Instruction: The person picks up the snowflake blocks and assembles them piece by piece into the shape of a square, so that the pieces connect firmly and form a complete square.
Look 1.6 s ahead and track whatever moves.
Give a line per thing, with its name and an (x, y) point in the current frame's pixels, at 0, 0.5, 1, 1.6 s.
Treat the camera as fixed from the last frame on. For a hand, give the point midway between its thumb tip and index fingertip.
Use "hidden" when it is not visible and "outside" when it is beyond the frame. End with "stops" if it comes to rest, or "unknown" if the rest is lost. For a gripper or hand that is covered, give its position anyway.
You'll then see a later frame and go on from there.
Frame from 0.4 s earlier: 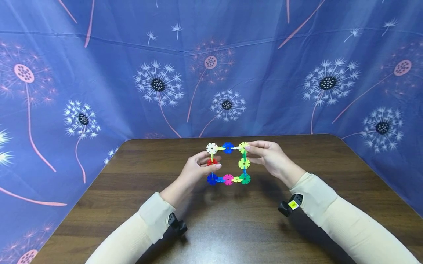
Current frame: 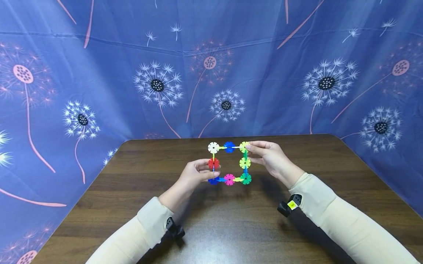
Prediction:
right hand: (251, 146) (249, 151) (250, 154) (245, 156)

